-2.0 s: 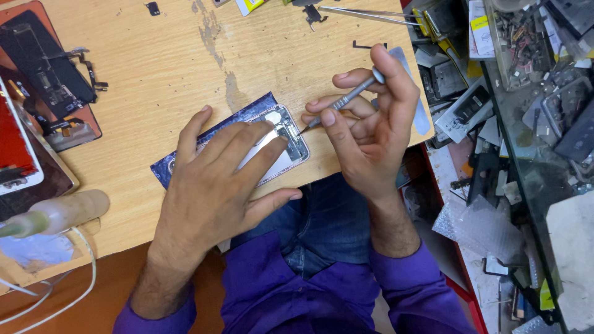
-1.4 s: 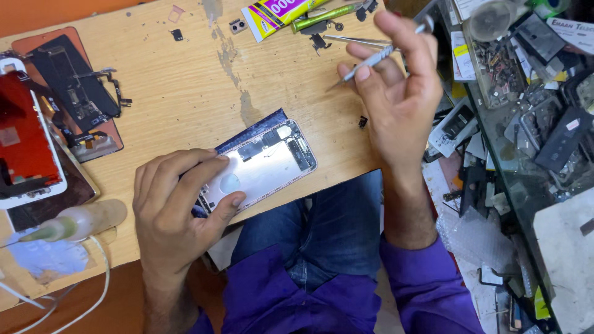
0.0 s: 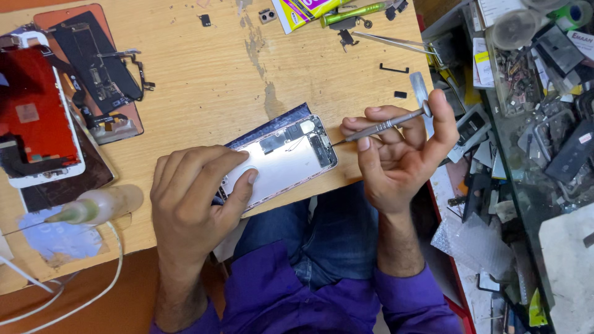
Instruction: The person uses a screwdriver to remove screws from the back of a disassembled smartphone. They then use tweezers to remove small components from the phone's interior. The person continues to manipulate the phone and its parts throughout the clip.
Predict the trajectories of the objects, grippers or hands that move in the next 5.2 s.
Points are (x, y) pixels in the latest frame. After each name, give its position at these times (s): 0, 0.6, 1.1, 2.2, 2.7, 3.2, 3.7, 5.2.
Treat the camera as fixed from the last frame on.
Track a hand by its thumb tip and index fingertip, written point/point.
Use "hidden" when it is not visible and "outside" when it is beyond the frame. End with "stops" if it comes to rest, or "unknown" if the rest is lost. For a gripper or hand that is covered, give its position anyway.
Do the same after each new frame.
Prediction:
silver precision screwdriver: (382, 125) (374, 127) (369, 128) hidden (403, 110) (341, 105) (345, 113) (387, 107)
rose-gold phone housing: (277, 159) (279, 158) (278, 159) (272, 163) (274, 169) (283, 167) (301, 164) (270, 170)
blue bubble-wrap pouch: (266, 129) (266, 129) (266, 129) (266, 129) (266, 129) (266, 129) (294, 128) (266, 120)
left hand: (253, 172)/(242, 157) (255, 174)/(243, 158) (258, 173)/(243, 157) (269, 186)/(247, 149) (267, 192)/(245, 154) (277, 200)/(253, 151) (290, 198)/(273, 145) (262, 198)/(206, 155)
right hand: (367, 138)/(438, 103) (359, 138)/(420, 105) (354, 140)/(410, 105) (324, 145)/(327, 127) (383, 116)/(453, 81) (336, 133)/(327, 122) (333, 136)/(330, 124) (364, 105)/(368, 87)

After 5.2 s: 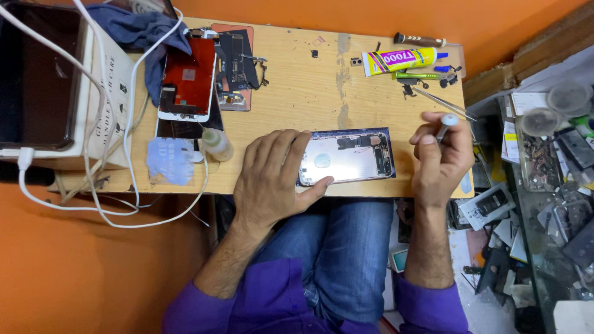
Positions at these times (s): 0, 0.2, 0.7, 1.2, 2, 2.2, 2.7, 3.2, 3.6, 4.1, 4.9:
silver precision screwdriver: (443, 131) (377, 98) (260, 73) (311, 47) (417, 142) (412, 144) (361, 142) (347, 144) (353, 149) (339, 164) (348, 168)
thin black flex cable: (263, 71) (263, 71) (256, 67) (276, 59) (379, 157) (369, 153) (330, 156) (320, 157) (318, 154) stops
left hand: (329, 180)/(306, 134) (327, 176)/(302, 135) (325, 173)/(299, 135) (324, 168)/(300, 136) (306, 164)/(297, 140) (302, 164)/(296, 142) (302, 162)/(305, 150) (323, 169)/(314, 158) (320, 168)/(312, 163) (317, 167)/(310, 164) (317, 173)/(320, 159)
right hand: (426, 127)/(431, 115) (357, 101)/(357, 93) (269, 87)/(261, 69) (287, 75)/(287, 61) (384, 145)/(388, 136) (378, 144)/(381, 136) (334, 148)/(338, 140) (322, 148)/(327, 145) (346, 151)/(339, 138) (342, 169)/(341, 156) (346, 173)/(341, 161)

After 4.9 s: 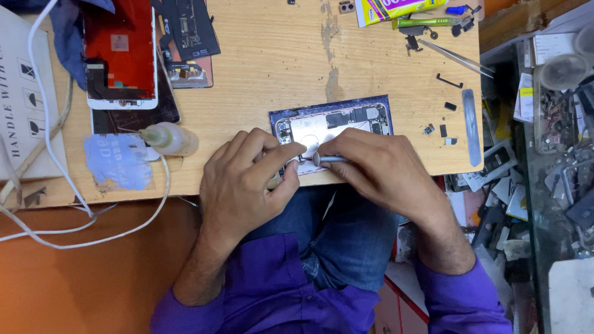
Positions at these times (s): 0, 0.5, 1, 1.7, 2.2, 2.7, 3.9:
silver precision screwdriver: (331, 160) (346, 150) (349, 147) (349, 149) (336, 163) (331, 163) (331, 165)
left hand: (293, 167)/(296, 149) (301, 174)/(293, 163) (302, 174)/(295, 168) (304, 174)/(295, 168) (301, 179)/(294, 170) (295, 181)/(300, 167) (294, 185)/(293, 167)

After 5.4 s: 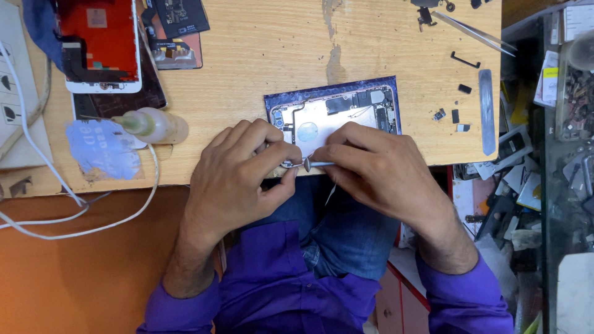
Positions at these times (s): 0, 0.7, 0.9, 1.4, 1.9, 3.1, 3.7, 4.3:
silver precision screwdriver: (322, 164) (320, 170) (321, 169) (321, 166) (323, 166) (438, 123) (423, 184) (415, 158)
rose-gold phone housing: (332, 126) (331, 128) (333, 127) (335, 124) (336, 123) (339, 122) (350, 123) (350, 119)
blue bubble-wrap pouch: (329, 90) (329, 90) (329, 90) (329, 90) (329, 90) (329, 90) (359, 154) (350, 142)
thin black flex cable: (294, 127) (292, 128) (295, 128) (294, 126) (293, 127) (292, 127) (309, 130) (312, 131)
left hand: (291, 171)/(292, 158) (289, 173)/(289, 158) (289, 172)/(290, 159) (281, 171)/(290, 158) (289, 172)/(282, 103) (288, 166)/(293, 104) (294, 161)/(304, 101) (292, 160)/(303, 106)
right hand: (329, 171)/(322, 155) (326, 170)/(318, 159) (329, 170)/(318, 158) (338, 166)/(318, 155) (341, 168)/(320, 154) (401, 118)/(414, 87) (397, 156)/(427, 136) (391, 147)/(426, 110)

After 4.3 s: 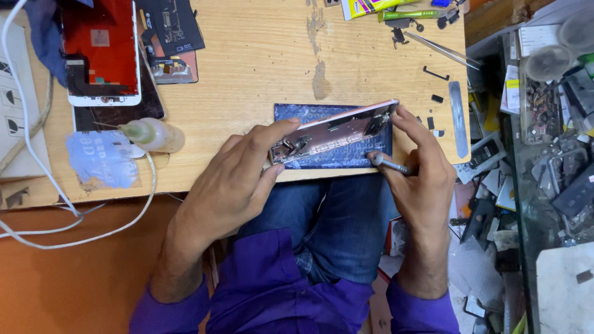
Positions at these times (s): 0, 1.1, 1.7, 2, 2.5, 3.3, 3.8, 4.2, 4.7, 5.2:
silver precision screwdriver: (394, 166) (431, 20) (334, 19) (332, 22) (455, 4) (370, 141) (370, 144) (371, 144) (375, 143) (395, 145)
rose-gold phone housing: (332, 133) (336, 138) (336, 136) (337, 136) (336, 131) (338, 124) (341, 125) (340, 125) (340, 125) (345, 130)
blue bubble-wrap pouch: (332, 153) (323, 97) stops
thin black flex cable: (297, 145) (301, 142) (301, 142) (302, 143) (301, 132) (313, 132) (315, 133) (315, 133) (317, 132) (313, 135)
left hand: (280, 172)/(288, 122) (288, 169)/(296, 121) (289, 169)/(295, 120) (291, 170)/(296, 120) (292, 157)/(297, 95) (313, 163)/(304, 143) (310, 157)/(305, 144) (311, 158)/(305, 146) (313, 167)/(311, 140) (305, 171)/(311, 154)
right hand: (372, 157)/(401, 122) (432, 27)/(442, 4) (316, 47)/outside (317, 47)/outside (414, 32)/outside (341, 145)/(430, 126) (338, 148)/(426, 130) (339, 149)/(427, 130) (343, 147)/(431, 130) (365, 147)/(463, 132)

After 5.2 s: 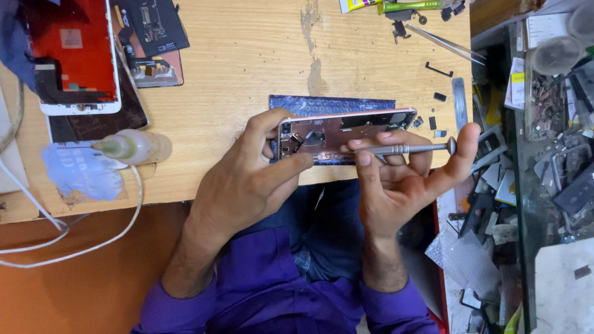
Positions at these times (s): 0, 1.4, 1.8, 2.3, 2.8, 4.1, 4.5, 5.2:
silver precision screwdriver: (399, 149) hidden hidden hidden hidden hidden hidden (407, 23)
rose-gold phone housing: (345, 133) (345, 139) (338, 143) (334, 143) (336, 143) (329, 143) (332, 145) (342, 135)
right hand: (367, 150)/(473, 137) (343, 155)/(370, 137) (338, 139)/(349, 118) (332, 139)/(347, 118) (343, 123)/(355, 98) (322, 131)/(343, 121) (322, 130)/(341, 117) (421, 12)/outside

